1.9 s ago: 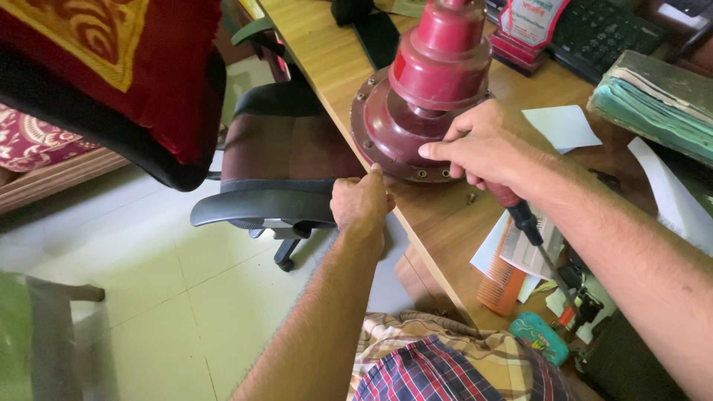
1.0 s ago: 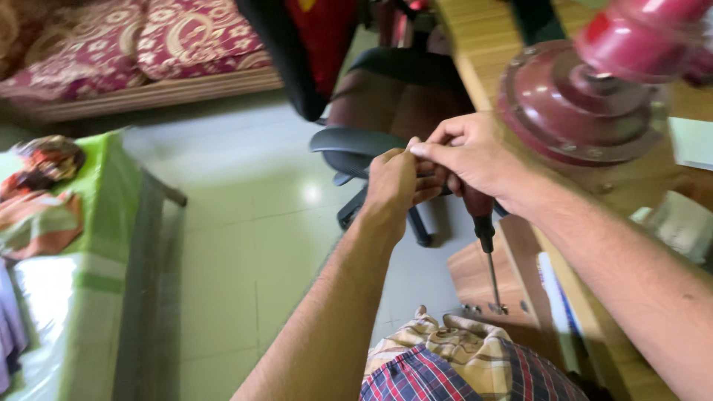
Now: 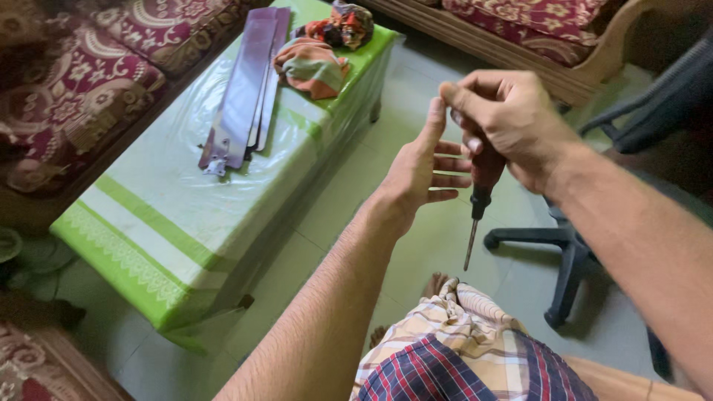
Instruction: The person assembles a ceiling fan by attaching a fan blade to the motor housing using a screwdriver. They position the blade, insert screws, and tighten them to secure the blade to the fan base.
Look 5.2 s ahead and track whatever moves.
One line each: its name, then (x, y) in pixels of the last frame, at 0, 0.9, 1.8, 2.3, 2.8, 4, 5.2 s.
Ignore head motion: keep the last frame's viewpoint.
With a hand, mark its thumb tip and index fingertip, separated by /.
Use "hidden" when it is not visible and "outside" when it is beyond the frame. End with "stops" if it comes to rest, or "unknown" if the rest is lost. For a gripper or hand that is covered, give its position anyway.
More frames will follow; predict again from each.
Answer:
screwdriver with red-brown handle: (480, 198) hidden (283, 152) (266, 163) (265, 174) (278, 167) (252, 154)
maroon fan blade with bracket: (245, 89) (245, 89) (245, 89) (245, 89) (238, 121) (277, 125) (261, 108)
left hand: (430, 109)/(462, 153) (232, 150)/(258, 167) (199, 211)/(212, 218) (207, 208)/(207, 217) (206, 196)/(209, 209) (197, 184)/(188, 191) (201, 197)/(202, 196)
right hand: (446, 90)/(449, 112) (177, 55)/(186, 57) (229, 168)/(230, 167) (223, 167)/(228, 165) (227, 170)/(230, 169) (253, 136)/(258, 135) (229, 120)/(231, 122)

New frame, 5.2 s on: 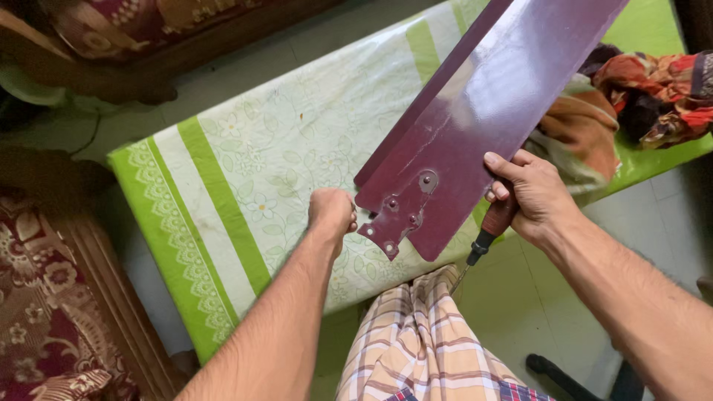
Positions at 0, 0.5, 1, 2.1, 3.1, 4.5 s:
screwdriver with red-brown handle: (485, 238) (545, 283) outside outside outside hidden
maroon fan blade with bracket: (496, 106) (590, 85) outside outside outside hidden
left hand: (345, 198)/(350, 203) (374, 221)/(381, 243) outside/(679, 381) outside outside unknown
right hand: (490, 154)/(487, 156) (617, 169)/(633, 194) outside outside outside unknown

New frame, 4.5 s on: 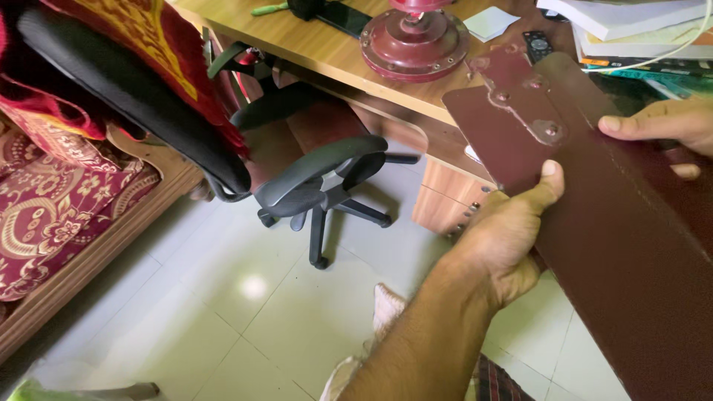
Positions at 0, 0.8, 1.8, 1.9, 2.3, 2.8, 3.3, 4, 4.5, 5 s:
screwdriver with red-brown handle: hidden hidden hidden hidden (562, 154) (581, 122) (564, 138) hidden hidden hidden
maroon fan blade with bracket: (618, 228) (544, 191) (534, 179) (534, 179) (536, 187) (537, 177) (535, 184) stops
left hand: (554, 166)/(575, 172) (476, 133)/(482, 144) (472, 134)/(461, 142) (472, 131)/(462, 139) (470, 137)/(471, 146) (471, 135)/(473, 148) stops
right hand: (600, 126)/(618, 173) (524, 132)/(523, 162) (510, 126)/(506, 149) (510, 128)/(506, 151) (517, 119)/(518, 138) (523, 71)/(542, 78) (502, 117)/(505, 124) (519, 149)/(517, 175) (519, 148)/(512, 169) (520, 148)/(512, 165)

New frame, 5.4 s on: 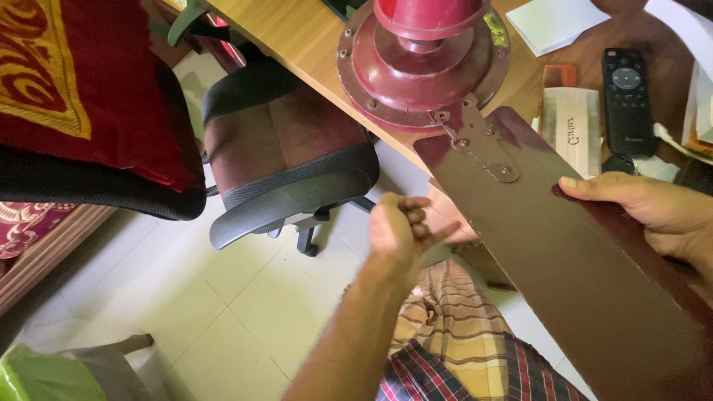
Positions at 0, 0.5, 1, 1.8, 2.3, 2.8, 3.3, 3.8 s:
left hand: (401, 200)/(423, 205) (422, 105)/(415, 115) (443, 106)/(439, 111) (437, 105)/(434, 105) (438, 111)/(436, 108) (441, 109)/(437, 100) (432, 117)/(438, 114) (443, 113)/(443, 105)

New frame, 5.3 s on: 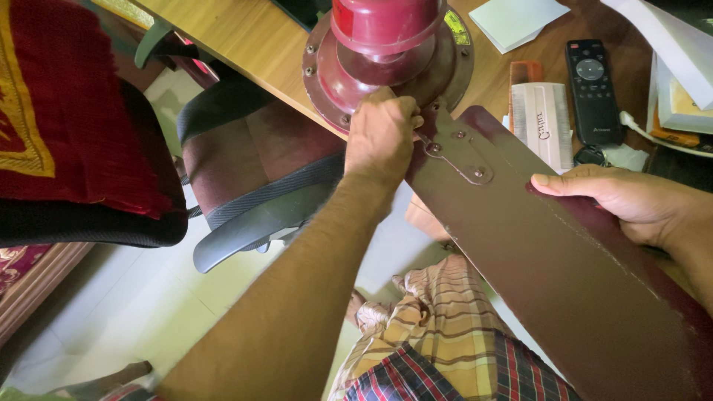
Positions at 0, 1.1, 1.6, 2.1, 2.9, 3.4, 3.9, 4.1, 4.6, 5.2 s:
left hand: (413, 123)/(410, 122) (425, 128)/(425, 113) (420, 120)/(431, 100) (417, 127)/(417, 102) (416, 121)/(419, 109) (423, 122)/(409, 104) (421, 121)/(408, 118) (412, 122)/(422, 114) (421, 130)/(422, 119) (411, 117)/(411, 107)

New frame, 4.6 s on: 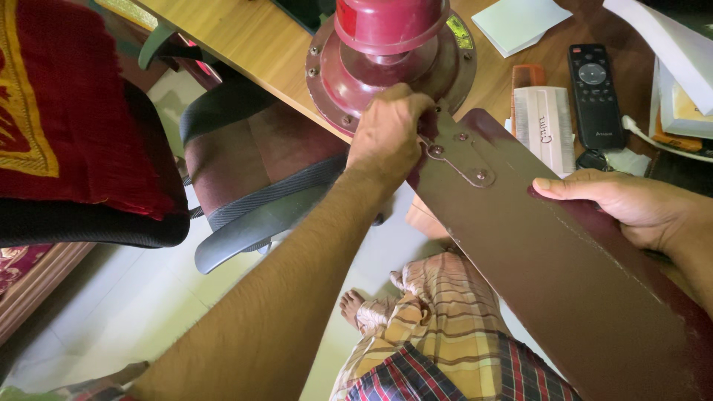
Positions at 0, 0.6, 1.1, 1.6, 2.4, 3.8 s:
maroon fan blade with bracket: (563, 264) (563, 264) (564, 265) (566, 266) (563, 266) (521, 280)
left hand: (421, 132)/(422, 121) (411, 119)/(411, 109) (411, 121)/(419, 115) (428, 117)/(403, 119) (413, 131)/(390, 118) (460, 206)/(456, 205)
right hand: (540, 181)/(525, 213) (544, 183)/(527, 215) (542, 183)/(528, 216) (546, 185)/(530, 215) (544, 187)/(528, 215) (497, 120)/(511, 109)

